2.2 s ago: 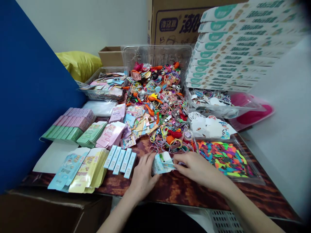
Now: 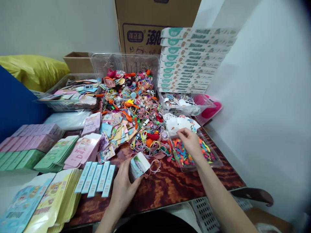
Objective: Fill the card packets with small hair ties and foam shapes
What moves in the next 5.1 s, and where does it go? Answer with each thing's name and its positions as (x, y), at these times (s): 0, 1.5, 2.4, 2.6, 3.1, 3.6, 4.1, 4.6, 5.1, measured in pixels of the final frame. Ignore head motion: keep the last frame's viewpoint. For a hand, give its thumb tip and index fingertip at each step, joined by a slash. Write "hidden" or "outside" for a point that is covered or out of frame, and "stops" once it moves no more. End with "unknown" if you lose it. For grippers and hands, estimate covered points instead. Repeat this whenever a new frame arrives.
light blue card packet: (139, 166) (137, 167) (138, 167) (138, 167) (139, 168) (147, 168) (140, 168) (133, 157) (132, 163)
white die-cut sticker: hidden (197, 133) (187, 152) (183, 152) (195, 150) (164, 177) (144, 163) hidden hidden
small pink foam shape: hidden hidden hidden hidden (188, 142) (148, 172) hidden hidden hidden
left hand: (137, 174)/(132, 158) (137, 175)/(132, 160) (139, 175)/(134, 159) (139, 175)/(133, 160) (140, 175)/(134, 159) (142, 177)/(143, 160) (140, 176)/(138, 159) (136, 164)/(128, 151) (135, 172)/(126, 155)
right hand: (178, 134)/(176, 136) (193, 130)/(195, 131) (182, 144)/(184, 146) (178, 144)/(181, 146) (187, 140)/(188, 142) (151, 168)/(154, 173) (147, 163)/(140, 159) (149, 159)/(145, 151) (139, 174)/(132, 177)

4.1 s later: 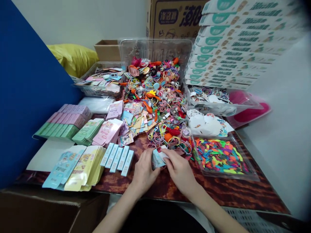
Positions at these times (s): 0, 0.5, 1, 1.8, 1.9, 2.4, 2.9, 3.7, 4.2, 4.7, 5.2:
light blue card packet: (158, 159) (153, 147) (151, 152) (157, 157) (158, 156) (157, 156) (164, 171) (164, 173) (164, 176) (162, 180) (155, 184)
left hand: (157, 166)/(156, 150) (155, 154)/(148, 140) (153, 162)/(146, 143) (157, 165)/(154, 149) (157, 165)/(154, 149) (163, 164)/(152, 149) (161, 168)/(160, 156) (161, 170)/(158, 154) (162, 172)/(163, 160) (160, 172)/(160, 158) (153, 178)/(156, 168)
right hand: (167, 156)/(160, 150) (171, 152)/(167, 144) (156, 164)/(149, 165) (162, 160)/(157, 158) (162, 158)/(158, 150) (165, 157)/(162, 150) (171, 157)/(170, 161) (164, 158)/(166, 160) (164, 163)/(164, 168) (161, 163)/(161, 168) (155, 177)/(151, 170)

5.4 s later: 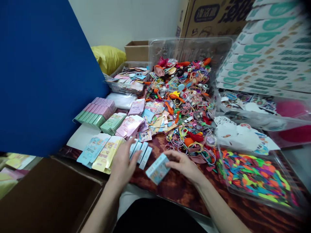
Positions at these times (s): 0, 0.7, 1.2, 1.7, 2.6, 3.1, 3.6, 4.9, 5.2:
light blue card packet: (158, 168) (152, 167) (162, 159) (161, 165) hidden hidden hidden hidden hidden
row of light blue packets: (140, 152) (144, 150) (153, 147) (155, 152) (74, 128) (76, 129) (77, 129) (80, 129) (80, 129)
left hand: (140, 150)/(137, 139) (137, 145)/(138, 140) (147, 143)/(145, 138) (150, 147)/(148, 142) (62, 127)/(65, 127) unknown
right hand: (165, 164)/(160, 156) (164, 165)/(151, 158) (155, 164)/(168, 141) (157, 170)/(161, 151) (85, 138)/(76, 122) (86, 136)/(79, 128) (84, 137)/(80, 129) (96, 132)/(95, 121) (109, 132)/(111, 132)

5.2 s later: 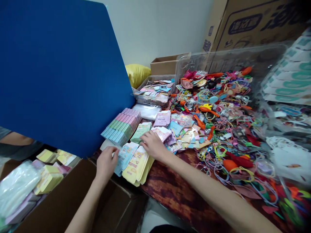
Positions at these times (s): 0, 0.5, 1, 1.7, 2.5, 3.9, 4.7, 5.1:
yellow card packet: (136, 164) (136, 164) (136, 166) (133, 167) (186, 191) (214, 195) (209, 200) (212, 201)
left hand: (119, 150)/(120, 152) (133, 158)/(133, 151) (129, 154)/(131, 151) (129, 155)/(130, 150) (193, 193)/(202, 193) (204, 187)/(201, 171) (200, 189)/(200, 170) (204, 189)/(205, 171)
right hand: (140, 142)/(141, 142) (147, 176)/(142, 165) (146, 178)/(146, 178) (142, 155)/(138, 147) (199, 179)/(192, 171) (226, 180)/(218, 173) (215, 181)/(213, 183) (220, 184)/(207, 178)

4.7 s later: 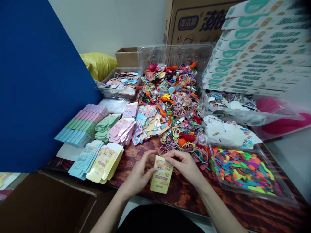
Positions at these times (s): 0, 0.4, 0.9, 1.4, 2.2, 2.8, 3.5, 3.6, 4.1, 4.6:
yellow card packet: (162, 175) (163, 175) (163, 176) (165, 155) (146, 156) (154, 154) (156, 157) (155, 156) (150, 156) (155, 157)
pale green picture card: hidden hidden hidden hidden (157, 125) (166, 145) (155, 154) hidden hidden hidden
left hand: (156, 168)/(156, 153) (158, 167)/(159, 152) (158, 167)/(163, 154) (159, 167)/(155, 147) (152, 166)/(144, 150) (152, 163)/(151, 148) (159, 168)/(154, 149) (160, 168)/(154, 150) (156, 166)/(150, 149) (160, 169)/(155, 152)
right hand: (164, 158)/(164, 160) (167, 159)/(160, 157) (168, 161)/(161, 157) (172, 149)/(169, 144) (155, 126)/(159, 129) (174, 144)/(172, 135) (172, 149)/(166, 148) (177, 140)/(174, 143) (188, 122)/(189, 128) (172, 137)/(178, 136)

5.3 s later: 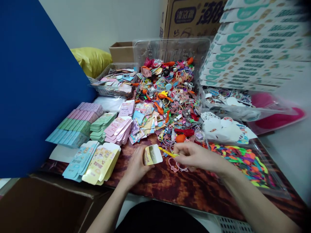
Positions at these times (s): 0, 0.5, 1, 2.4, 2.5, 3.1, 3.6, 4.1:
yellow card packet: (153, 155) (155, 154) (155, 153) (161, 156) (161, 156) (168, 156) (172, 162) (169, 163)
thin yellow trinket: (167, 153) (159, 155) hidden hidden hidden hidden hidden hidden
left hand: (152, 164)/(150, 149) (156, 161)/(153, 149) (155, 163)/(152, 148) (163, 166)/(159, 149) (163, 166)/(159, 148) (172, 164)/(165, 147) (174, 172)/(169, 154) (171, 172)/(166, 154)
right hand: (174, 160)/(181, 161) (163, 154)/(162, 156) (163, 146)/(161, 150) (166, 150)/(159, 145) (166, 152)/(158, 144) (220, 152)/(219, 150) (229, 151)/(226, 152) (239, 150)/(237, 146)

